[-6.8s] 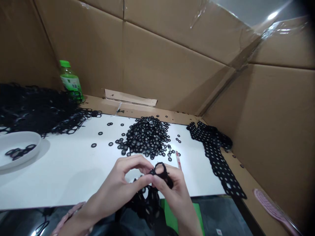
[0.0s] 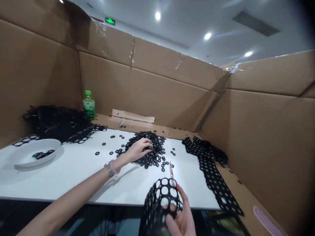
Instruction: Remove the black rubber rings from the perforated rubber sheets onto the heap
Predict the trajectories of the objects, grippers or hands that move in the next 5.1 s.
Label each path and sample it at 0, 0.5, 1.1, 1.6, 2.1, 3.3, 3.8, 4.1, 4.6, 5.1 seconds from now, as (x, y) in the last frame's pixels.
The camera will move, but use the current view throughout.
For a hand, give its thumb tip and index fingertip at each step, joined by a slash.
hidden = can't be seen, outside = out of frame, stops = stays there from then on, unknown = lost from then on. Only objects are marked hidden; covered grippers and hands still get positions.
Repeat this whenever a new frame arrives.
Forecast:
black perforated rubber sheet: hidden (150, 195) (152, 192) (148, 186) (134, 210) (134, 217) (135, 202) (131, 221) (140, 202) (142, 200)
left hand: (151, 151)/(153, 150) (144, 206)/(147, 202) (144, 189)/(146, 194) (145, 193)/(146, 186) (143, 180)/(138, 190) (142, 145)/(143, 145) (144, 201)/(141, 199) (143, 191)/(145, 199) (141, 142)/(142, 143) (142, 203)/(145, 197)

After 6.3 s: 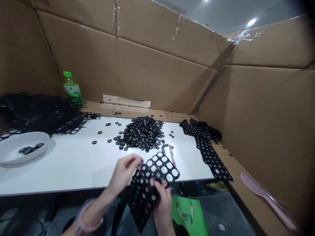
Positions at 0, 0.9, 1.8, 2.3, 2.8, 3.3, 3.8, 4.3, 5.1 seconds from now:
black perforated rubber sheet: (150, 186) (155, 187) (153, 190) (156, 191) (155, 181) (157, 199) (150, 194) (153, 193) (156, 191)
left hand: (137, 156)/(138, 160) (157, 179)/(161, 179) (144, 139)/(143, 141) (154, 186)/(156, 179) (139, 160)/(141, 157) (142, 138)/(144, 138) (151, 174)/(148, 182) (151, 184)/(151, 182) (151, 180)/(155, 180)
right hand: (157, 181)/(157, 180) (157, 182)/(156, 181) (157, 183)/(159, 177) (155, 189)/(154, 187) (154, 190)/(157, 193) (167, 187)/(162, 187) (152, 184)/(153, 177) (155, 183)/(154, 181) (156, 181)/(157, 180)

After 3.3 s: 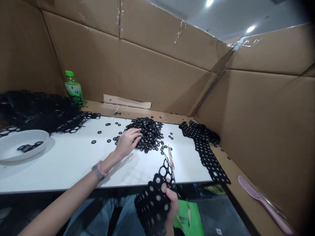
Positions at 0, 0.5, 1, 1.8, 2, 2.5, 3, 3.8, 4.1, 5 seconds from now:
black perforated rubber sheet: (155, 200) (148, 195) (151, 194) (154, 192) (155, 189) (152, 191) (158, 186) (155, 193) (145, 178) outside
left hand: (142, 139)/(144, 139) (150, 174)/(147, 183) (150, 185)/(150, 182) (150, 181)/(154, 181) (151, 181)/(152, 180) (152, 175)/(151, 185) (145, 179)/(144, 186) (148, 144)/(147, 146) (144, 169)/(141, 172) outside
right hand: (166, 188)/(161, 188) (151, 185)/(152, 177) (154, 184)/(153, 182) (155, 182)/(155, 181) (155, 182)/(153, 182) (150, 188)/(150, 182) (147, 190)/(149, 185) (161, 171)/(160, 176) (163, 175)/(155, 170) outside/(127, 233)

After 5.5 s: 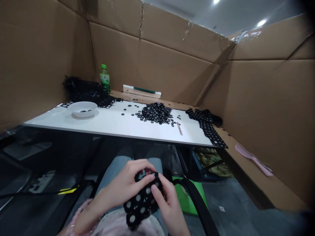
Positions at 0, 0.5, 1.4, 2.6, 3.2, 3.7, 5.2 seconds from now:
black perforated rubber sheet: (142, 200) outside (123, 235) (122, 205) (137, 137) (138, 120) (143, 123)
left hand: (154, 175)/(156, 175) (151, 209)/(156, 202) (139, 198)/(140, 199) (133, 188)/(131, 184) (139, 129)/(135, 130) (143, 115)/(141, 119) (147, 117)/(142, 115)
right hand: (154, 188)/(155, 174) (158, 214)/(157, 198) (139, 205)/(138, 205) (163, 113)/(162, 113) (148, 115)/(152, 119) unknown

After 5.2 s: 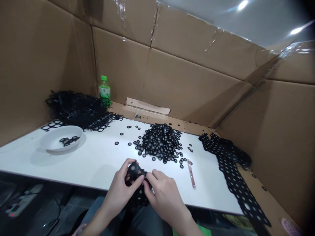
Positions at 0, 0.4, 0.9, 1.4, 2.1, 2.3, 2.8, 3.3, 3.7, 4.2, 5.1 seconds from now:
black perforated rubber sheet: (136, 185) (139, 191) (138, 198) (141, 192) (138, 200) (136, 196) (132, 182) (132, 191) (143, 192) (158, 191) (171, 139)
left hand: (143, 174)/(138, 164) (143, 179)/(139, 166) (145, 182)/(143, 184) (140, 184)/(142, 176) (140, 178)/(139, 176) (137, 175)/(135, 168) (99, 183)/(129, 168) (138, 176)/(146, 162) (136, 164)/(135, 153) (150, 186)/(156, 183) (182, 124)/(178, 130)
right hand: (147, 182)/(147, 185) (151, 177)/(158, 191) (169, 134)/(170, 136) (147, 182)/(142, 179) (173, 135)/(172, 134) (162, 160)/(160, 150) (142, 187)/(143, 170) (139, 219)/(130, 177) (146, 183)/(146, 179) (153, 190)/(154, 181) (233, 132)/(202, 131)

